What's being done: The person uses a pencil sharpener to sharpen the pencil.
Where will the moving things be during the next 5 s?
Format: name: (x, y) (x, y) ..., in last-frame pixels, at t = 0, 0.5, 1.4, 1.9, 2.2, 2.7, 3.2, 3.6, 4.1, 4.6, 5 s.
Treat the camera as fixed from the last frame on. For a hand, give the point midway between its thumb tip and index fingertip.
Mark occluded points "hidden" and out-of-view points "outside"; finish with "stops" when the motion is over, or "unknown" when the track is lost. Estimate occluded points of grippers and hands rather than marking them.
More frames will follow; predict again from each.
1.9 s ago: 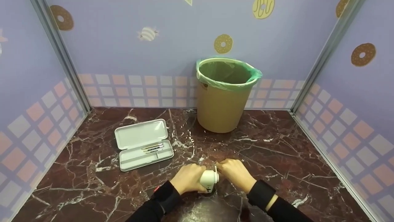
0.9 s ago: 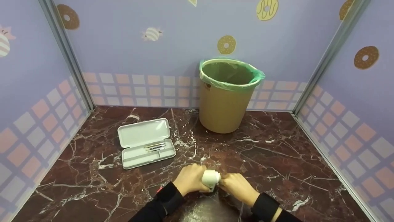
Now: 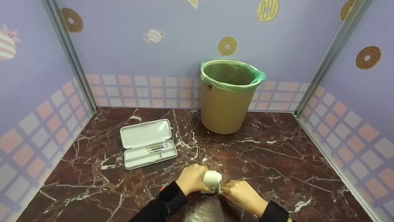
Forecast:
right hand: (221, 191) (225, 192) (226, 181) (225, 176) (225, 172) (227, 167) (223, 164) (224, 168) (223, 170) (220, 181) (221, 189)

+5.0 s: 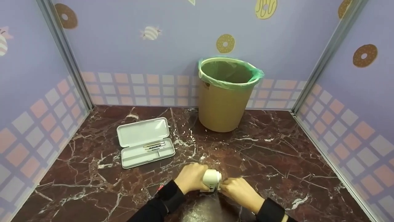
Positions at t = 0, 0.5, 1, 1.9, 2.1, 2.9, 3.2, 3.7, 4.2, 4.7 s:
right hand: (219, 188) (222, 187) (221, 170) (220, 162) (219, 161) (218, 164) (217, 170) (219, 180) (219, 186) (222, 190)

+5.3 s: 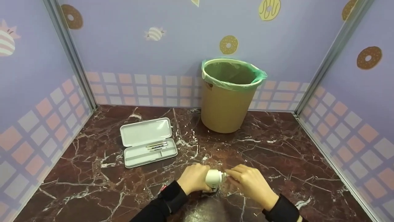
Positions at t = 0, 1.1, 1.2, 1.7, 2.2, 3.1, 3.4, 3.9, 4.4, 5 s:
right hand: (224, 172) (220, 164) (220, 166) (221, 175) (220, 183) (223, 192) (224, 192) (224, 182) (223, 169) (222, 162)

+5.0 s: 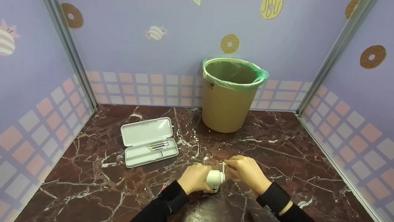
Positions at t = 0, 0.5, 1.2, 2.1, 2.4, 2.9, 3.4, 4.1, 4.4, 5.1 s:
right hand: (223, 162) (221, 164) (224, 179) (222, 191) (225, 194) (226, 189) (225, 173) (223, 163) (223, 165) (225, 179)

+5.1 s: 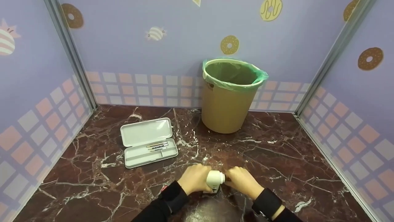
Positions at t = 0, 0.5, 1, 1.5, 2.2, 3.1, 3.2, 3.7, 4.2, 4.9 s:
left hand: (207, 181) (207, 181) (207, 181) (207, 181) (208, 181) (196, 176) stops
right hand: (225, 180) (223, 186) (222, 188) (218, 177) (210, 176) stops

